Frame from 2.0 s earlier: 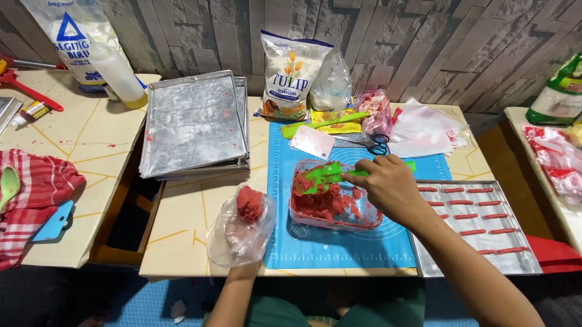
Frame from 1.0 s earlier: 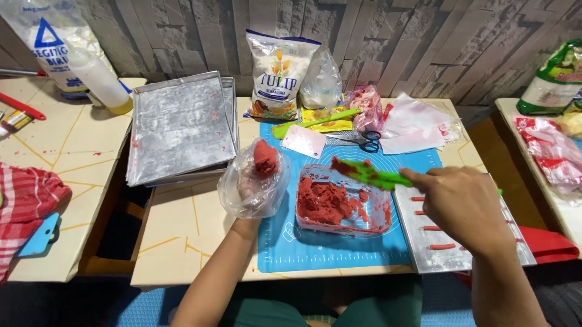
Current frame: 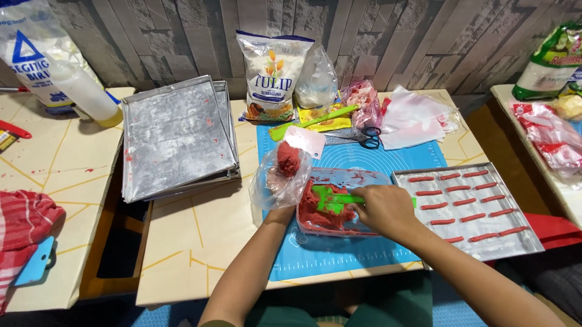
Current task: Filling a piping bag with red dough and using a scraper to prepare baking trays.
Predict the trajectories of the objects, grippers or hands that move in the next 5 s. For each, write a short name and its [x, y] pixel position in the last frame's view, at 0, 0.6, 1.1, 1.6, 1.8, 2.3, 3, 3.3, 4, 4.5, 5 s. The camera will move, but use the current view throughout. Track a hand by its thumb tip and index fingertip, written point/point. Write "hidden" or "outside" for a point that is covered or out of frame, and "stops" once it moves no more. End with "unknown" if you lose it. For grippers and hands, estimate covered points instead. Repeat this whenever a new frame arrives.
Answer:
bright green spatula smeared with dough: [350, 199] [338, 192] [333, 196] [344, 190] [355, 197] [384, 196] [414, 201] [419, 214] [377, 187] [372, 182] [432, 175]
clear plastic tub of red dough: [344, 203] [336, 192] [336, 190] [337, 195] [349, 202] [362, 200] [370, 201] stops
clear piping bag with red dough: [282, 174] [272, 175] [273, 177] [267, 179] [270, 181] [277, 179] [281, 181] [286, 183] [286, 192] [287, 195] [253, 184]
left hand: [281, 156]/[291, 141] [260, 161]/[275, 149] [265, 167]/[274, 158] [271, 174]/[284, 168] [264, 173]/[283, 165] [278, 171]/[285, 162] [283, 170]/[293, 162] [279, 167]/[293, 154] [280, 168]/[310, 163] [281, 174]/[312, 161] [244, 162]/[261, 151]
right hand: [355, 207]/[353, 195] [349, 191]/[351, 191] [333, 194]/[354, 212] [347, 193]/[360, 194] [367, 203]/[369, 198] [392, 205]/[396, 192] [418, 214]/[445, 209] [429, 225]/[444, 227] [389, 204]/[389, 182] [400, 190]/[374, 182] [482, 188]/[449, 175]

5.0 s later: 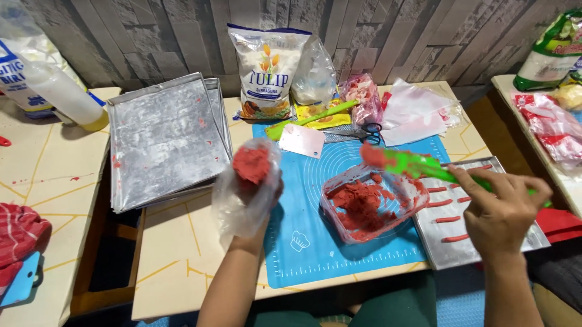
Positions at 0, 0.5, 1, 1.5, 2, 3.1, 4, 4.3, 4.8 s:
bright green spatula smeared with dough: [435, 171] [388, 185] [388, 185] [388, 185] [432, 139] [439, 106] stops
clear plastic tub of red dough: [373, 202] [373, 202] [373, 202] [369, 199] [411, 140] [426, 105] stops
clear piping bag with red dough: [248, 184] [248, 175] [257, 180] [263, 178] [262, 177] [272, 172] [294, 166] [298, 175] [304, 159]
left hand: [238, 162]/[256, 150] [231, 167]/[243, 160] [248, 164]/[265, 150] [257, 165]/[271, 152] [255, 160]/[273, 150] [261, 151]/[285, 142] [268, 158]/[276, 147] [278, 160]/[270, 158] [264, 133]/[267, 129]
right hand: [487, 184]/[453, 171] [448, 184]/[445, 171] [440, 193]/[435, 210] [399, 156]/[390, 158] [459, 113]/[452, 110] [421, 20]/[419, 18] [319, 135]/[318, 157] [321, 135]/[320, 156] [352, 129]/[344, 146]

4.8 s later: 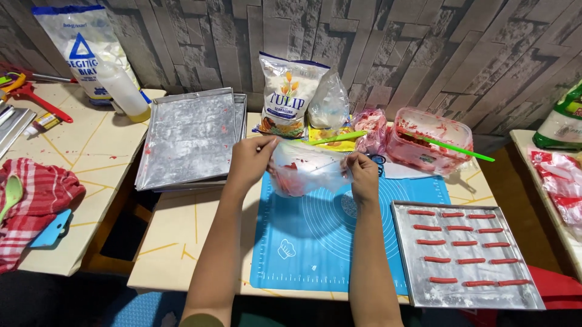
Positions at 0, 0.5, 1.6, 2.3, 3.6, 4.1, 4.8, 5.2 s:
clear piping bag with red dough: [306, 170] [306, 152] [329, 162] [312, 144] [358, 143] [375, 145] [386, 144] [354, 165]
left hand: [275, 141]/[279, 138] [280, 122]/[289, 114] [290, 154]/[299, 147] [285, 128]/[289, 131] [333, 164]/[320, 166] [317, 157]/[314, 166] [320, 147]/[316, 135] [335, 169]/[338, 149]
right hand: [353, 150]/[345, 165] [337, 172]/[331, 151] [350, 130]/[346, 132] [366, 140]/[372, 140] [385, 122]/[368, 130] [418, 122]/[396, 125] [433, 126]/[421, 120] [370, 132]/[338, 120]

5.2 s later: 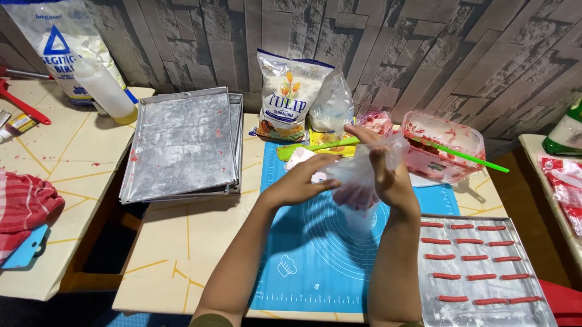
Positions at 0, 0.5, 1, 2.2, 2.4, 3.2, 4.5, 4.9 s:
clear piping bag with red dough: [361, 180] [338, 169] [307, 154] [284, 220] [281, 220] [277, 224] [284, 225] [297, 232]
pale pink dough scraper: [300, 160] [300, 160] [300, 160] [316, 202] [266, 247] [264, 259] [361, 223] [361, 223]
left hand: [340, 183]/[342, 160] [316, 155]/[321, 163] [271, 156]/[283, 146] [285, 254]/[289, 256] [285, 264]/[290, 260] [277, 265]/[269, 255] [272, 245]/[262, 224] [277, 259]/[271, 231]
right hand: [383, 147]/[344, 129] [353, 182]/[354, 168] [327, 178]/[327, 166] [327, 205]/[331, 201] [301, 238]/[284, 233] [290, 250]/[280, 253] [278, 185]/[282, 180] [309, 181]/[309, 181]

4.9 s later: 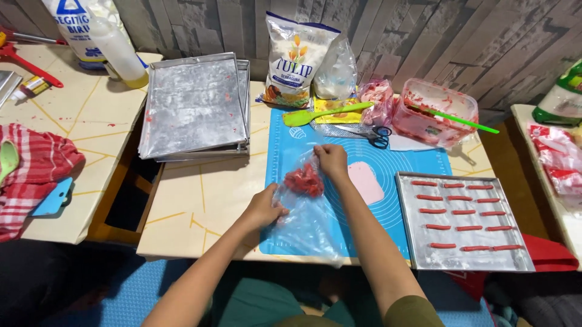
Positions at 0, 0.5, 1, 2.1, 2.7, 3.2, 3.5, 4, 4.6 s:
clear piping bag with red dough: [304, 193] [306, 193] [303, 191] [300, 191] [298, 192] [306, 170] [332, 151] [334, 148] [343, 139]
pale pink dough scraper: [366, 183] [360, 179] [322, 186] [302, 179] [354, 179] [378, 178] stops
left hand: [287, 213]/[280, 189] [309, 259]/[321, 215] [293, 227]/[308, 216] [288, 235]/[298, 218] [291, 197]/[272, 177] [297, 161]/[295, 165] [314, 153]/[314, 139] [342, 167]/[334, 151] [336, 165]/[328, 170]
right hand: [315, 145]/[315, 147] [352, 185]/[371, 158] [336, 195]/[330, 183] [323, 189]/[315, 180] [360, 176]/[368, 156] [312, 155]/[309, 158] [340, 133]/[332, 130] [338, 137]/[343, 122] [339, 143]/[332, 128]

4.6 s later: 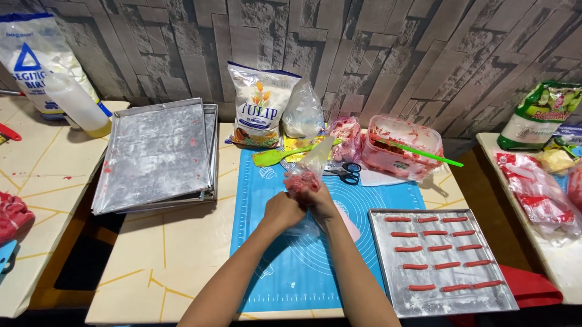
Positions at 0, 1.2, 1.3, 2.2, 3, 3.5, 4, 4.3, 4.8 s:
clear piping bag with red dough: [305, 184] [311, 200] [318, 197] [323, 192] [299, 205] [295, 205] [286, 206] [280, 216] [268, 222]
pale pink dough scraper: [348, 223] [348, 223] [348, 223] [348, 223] [325, 219] [260, 236] [277, 221] [255, 254] [252, 251]
left hand: [304, 207]/[296, 212] [295, 221]/[295, 225] [303, 214]/[302, 218] [305, 198]/[301, 212] [294, 241]/[276, 221] [276, 242]/[276, 250] [273, 252]/[277, 262] [274, 256]/[278, 264] [278, 262]/[285, 262]
right hand: [300, 188]/[296, 171] [310, 175]/[315, 175] [324, 171]/[327, 174] [335, 166]/[336, 180] [327, 228]/[344, 212] [287, 227]/[284, 232] [304, 226]/[300, 213] [290, 241]/[283, 241] [282, 238]/[281, 238]

